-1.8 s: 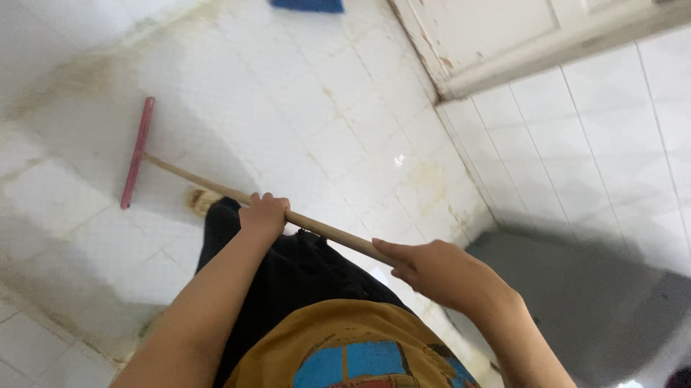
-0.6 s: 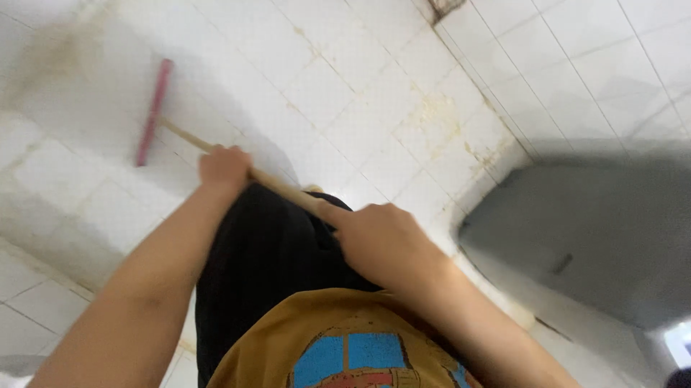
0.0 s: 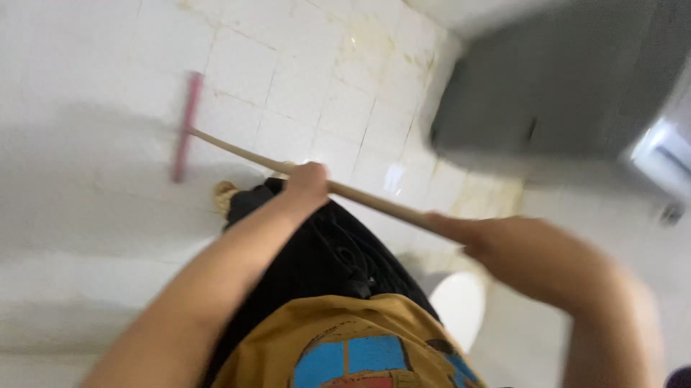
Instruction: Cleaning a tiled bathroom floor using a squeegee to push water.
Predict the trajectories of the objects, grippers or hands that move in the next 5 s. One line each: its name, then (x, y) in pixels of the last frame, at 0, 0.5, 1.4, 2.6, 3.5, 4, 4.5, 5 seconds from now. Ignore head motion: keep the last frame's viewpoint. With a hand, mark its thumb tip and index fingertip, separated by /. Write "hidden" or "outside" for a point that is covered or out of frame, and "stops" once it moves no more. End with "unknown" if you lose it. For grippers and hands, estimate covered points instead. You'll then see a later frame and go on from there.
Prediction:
pink squeegee with wooden handle: (279, 167) (299, 186) (365, 223) (419, 299) (404, 252) (412, 327) (411, 325) (424, 291)
left hand: (322, 183)/(320, 185) (334, 218)/(335, 212) (356, 272)/(355, 252) (402, 342)/(398, 329) (368, 237)/(366, 230) (368, 359)/(366, 356) (380, 363)/(378, 360) (379, 255)/(383, 252)
right hand: (453, 242)/(420, 215) (479, 344)/(473, 308) outside/(453, 354) outside (428, 386)/(437, 349) outside outside outside

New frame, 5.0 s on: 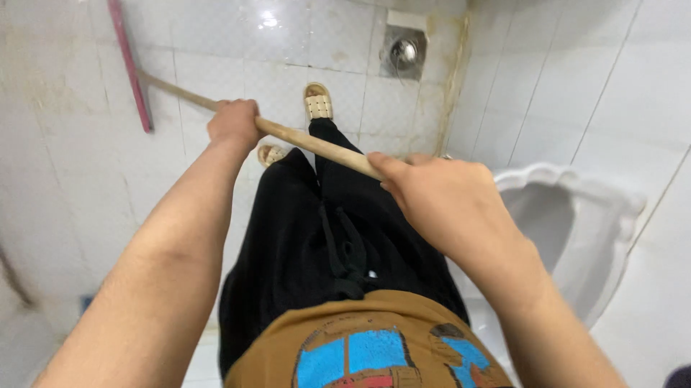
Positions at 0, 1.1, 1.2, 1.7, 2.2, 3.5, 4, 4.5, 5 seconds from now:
pink squeegee with wooden handle: (267, 127) (293, 133) (323, 143) (410, 122) (355, 89) (222, 91) (148, 116) outside outside
left hand: (264, 134)/(259, 123) (348, 163)/(345, 156) (312, 127)/(309, 124) (387, 120)/(385, 115) (362, 163)/(365, 155) (222, 153)/(241, 150) (127, 171)/(151, 163) outside/(4, 163) outside
right hand: (395, 184)/(385, 163) (502, 309)/(505, 270) (461, 266)/(454, 231) (555, 241)/(530, 213) (452, 386)/(457, 342) (101, 340)/(150, 309) outside outside outside

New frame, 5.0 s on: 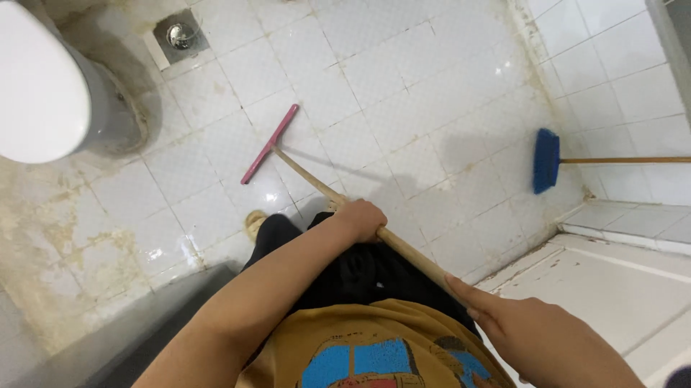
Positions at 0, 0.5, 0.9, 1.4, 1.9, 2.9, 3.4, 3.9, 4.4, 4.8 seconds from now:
pink squeegee with wooden handle: (333, 196) (269, 195) (180, 140) (146, 169) (166, 184) (212, 197) (326, 237) (376, 241) (316, 169) (180, 86)
left hand: (374, 236)/(372, 229) (299, 256)/(286, 200) (191, 252)/(163, 212) (133, 278)/(108, 264) (108, 221)/(120, 183) (259, 232)/(250, 198) (361, 248)/(359, 241) (368, 237)/(367, 232) (316, 171)/(310, 165) (218, 124)/(206, 115)
right hand: (479, 311)/(453, 285) (375, 285)/(362, 259) (255, 197)/(257, 187) (228, 246)/(234, 223) (242, 267)/(245, 239) (256, 264)/(250, 247) (459, 371)/(434, 361) (510, 324)/(504, 268) (451, 141)/(421, 146) (147, 129)/(121, 136)

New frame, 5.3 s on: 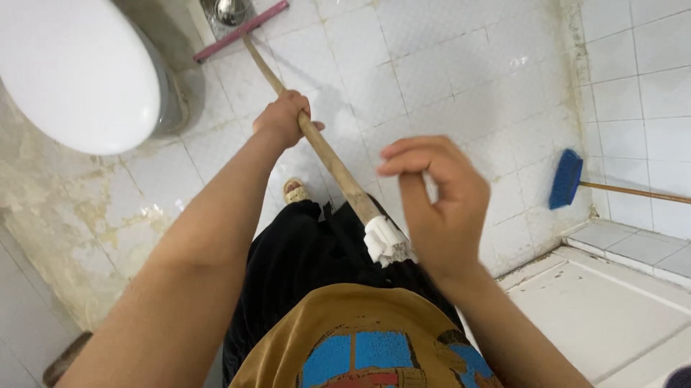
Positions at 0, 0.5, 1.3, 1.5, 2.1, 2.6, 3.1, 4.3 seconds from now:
pink squeegee with wooden handle: (307, 127) (371, 105) outside outside outside outside outside outside
left hand: (322, 128)/(305, 118) (358, 112)/(353, 101) outside/(320, 8) outside outside outside outside outside
right hand: (409, 160)/(389, 172) (469, 183)/(438, 128) outside outside outside outside outside unknown

